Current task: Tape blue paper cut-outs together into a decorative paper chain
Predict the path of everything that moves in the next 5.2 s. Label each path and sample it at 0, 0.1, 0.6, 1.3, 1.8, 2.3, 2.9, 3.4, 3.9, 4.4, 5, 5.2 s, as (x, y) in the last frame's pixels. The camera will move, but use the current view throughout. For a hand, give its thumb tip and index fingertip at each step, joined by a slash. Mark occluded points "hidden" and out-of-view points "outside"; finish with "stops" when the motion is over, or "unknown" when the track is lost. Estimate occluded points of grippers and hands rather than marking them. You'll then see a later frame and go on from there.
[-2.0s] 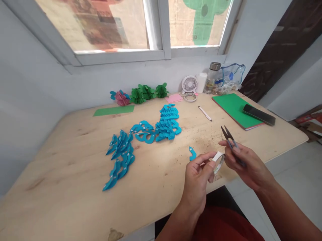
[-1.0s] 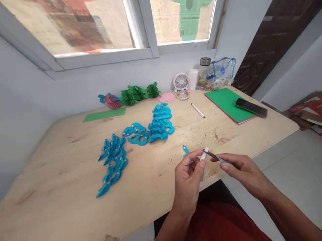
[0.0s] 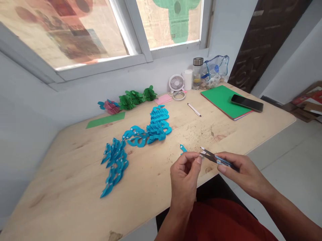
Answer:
thread snips with blue handle: (219, 160) (218, 161) (215, 161) (214, 161) (213, 161) (215, 159) (215, 155) (219, 151) (216, 153) (207, 151) (212, 155) (212, 157)
thin roll of white tape: hidden hidden hidden hidden hidden hidden (197, 164) (199, 164) (201, 168) (196, 165) (188, 159) (192, 159)
left hand: (201, 157)/(203, 159) (202, 157)/(203, 160) (201, 157)/(202, 160) (201, 157)/(202, 159) (201, 158)/(204, 159) (197, 156)/(199, 154) (201, 160)/(204, 157) (204, 162)/(204, 156) (207, 164)/(204, 151) (197, 163)/(201, 160) (188, 157)/(193, 156) (192, 157)/(197, 156)
right hand: (215, 166)/(206, 160) (214, 167)/(205, 161) (213, 167)/(204, 159) (210, 168)/(202, 160) (209, 168)/(200, 160) (211, 165)/(204, 157) (208, 162)/(207, 158) (211, 155)/(215, 162) (210, 158)/(212, 163) (199, 159)/(201, 160) (209, 159)/(205, 161) (209, 161)/(205, 164)

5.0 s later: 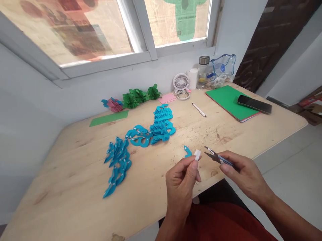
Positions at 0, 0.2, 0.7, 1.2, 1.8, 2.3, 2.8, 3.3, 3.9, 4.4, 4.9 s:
thread snips with blue handle: (221, 159) (222, 161) (223, 162) (221, 162) (229, 155) (246, 146) (249, 145) (225, 156) (212, 163) (215, 163) (221, 163)
thin roll of white tape: (195, 162) (199, 162) (201, 162) (200, 163) (197, 153) (206, 136) (216, 130) stops
left hand: (196, 161)/(201, 159) (200, 161)/(205, 159) (203, 159)/(207, 158) (201, 160)/(206, 159) (205, 156)/(207, 149) (219, 139)/(217, 127) (230, 135)/(232, 131) (206, 144)/(211, 150) (198, 154)/(200, 156) (199, 154)/(203, 155) (204, 154)/(208, 156)
right hand: (218, 163)/(213, 165) (219, 166)/(213, 168) (220, 166)/(211, 167) (218, 166)/(214, 169) (227, 158)/(225, 152) (244, 149)/(242, 144) (246, 149)/(245, 144) (223, 159)/(222, 151) (212, 166)/(209, 157) (214, 167)/(212, 159) (218, 170)/(218, 171)

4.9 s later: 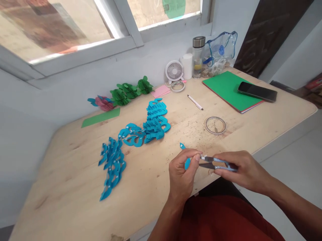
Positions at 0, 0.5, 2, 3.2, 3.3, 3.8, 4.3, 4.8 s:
thread snips with blue handle: (218, 164) (233, 144) (235, 134) stops
small piece of white tape: hidden (200, 147) (185, 168) (194, 163) (192, 165) (190, 165) (189, 164) (195, 163)
left hand: (199, 155)/(203, 158) (198, 151)/(202, 148) (185, 174)/(189, 164) (181, 168)/(179, 159) (178, 172)/(176, 158) (180, 173)/(181, 155) (185, 172)/(179, 155) (191, 171)/(187, 155)
right hand: (214, 171)/(215, 172) (232, 146)/(230, 140) (189, 168)/(190, 171) (196, 164)/(198, 168) (194, 166)/(196, 169) (191, 167)/(194, 169) (190, 166)/(193, 167) (197, 165)/(199, 167)

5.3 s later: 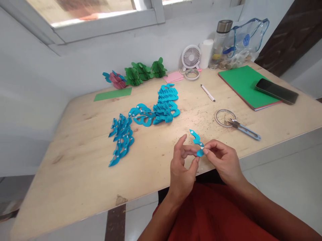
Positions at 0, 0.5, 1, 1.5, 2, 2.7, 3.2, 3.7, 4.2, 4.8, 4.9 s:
single blue paper cut-out: (198, 143) (189, 140) (191, 140) (192, 140) (191, 139) (190, 139) (188, 139) (189, 138) (188, 137) (191, 141) (187, 140)
small piece of white tape: (202, 148) (196, 153) (190, 154) (191, 152) (191, 151) (191, 151) (189, 151) hidden hidden hidden hidden
left hand: (198, 158)/(186, 136) (192, 155)/(177, 135) (187, 154)/(176, 132) (188, 154)/(182, 132) (191, 152)/(176, 133) (191, 152)/(180, 136) (187, 150)/(185, 143) (188, 150)/(172, 134) (185, 153)/(168, 134) (187, 149)/(173, 134) (185, 147)/(171, 134)
right hand: (204, 150)/(205, 153) (198, 155)/(199, 157) (193, 155)/(193, 159) (195, 154)/(195, 158) (195, 153)/(195, 157) (196, 154)/(195, 157) (194, 154)/(190, 158) (194, 148)/(194, 152) (192, 147)/(192, 153) (193, 149)/(195, 155) (194, 150)/(196, 157)

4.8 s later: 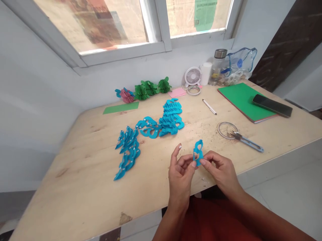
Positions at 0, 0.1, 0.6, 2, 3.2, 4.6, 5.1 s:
single blue paper cut-out: (198, 153) (194, 151) (194, 162) (200, 170) (201, 169) (197, 168) (202, 169)
left hand: (195, 160)/(180, 146) (193, 158)/(178, 145) (198, 154)/(182, 140) (202, 170)/(192, 147) (200, 157)/(200, 154) (192, 156)/(192, 160) (197, 155)/(196, 159)
right hand: (200, 160)/(202, 167) (201, 161)/(203, 168) (203, 171)/(208, 178) (202, 154)/(203, 157) (200, 155)/(200, 157) (222, 142)/(221, 142) (241, 133)/(237, 133)

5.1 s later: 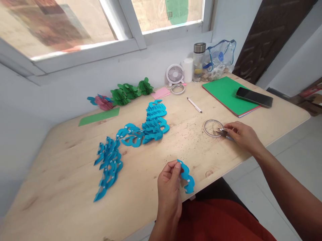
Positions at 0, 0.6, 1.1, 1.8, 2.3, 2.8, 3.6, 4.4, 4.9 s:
single blue paper cut-out: (186, 177) (186, 176) (180, 174) (180, 163) (178, 164) (182, 161) (186, 157) (182, 158) (190, 156)
left hand: (181, 162)/(181, 166) (180, 162)/(180, 166) (173, 160)/(173, 163) (186, 185)/(173, 158) (179, 168)/(183, 170) (183, 163)/(187, 163) (186, 162)/(185, 155) (183, 163)/(185, 159) (185, 166)/(186, 156)
right hand: (227, 130)/(224, 130) (227, 130)/(226, 131) (191, 182)/(193, 185) (184, 173)/(183, 176) (184, 172)/(183, 173) (194, 165)/(189, 168) (195, 164)/(190, 165) (194, 162)/(191, 165) (190, 166)/(194, 167)

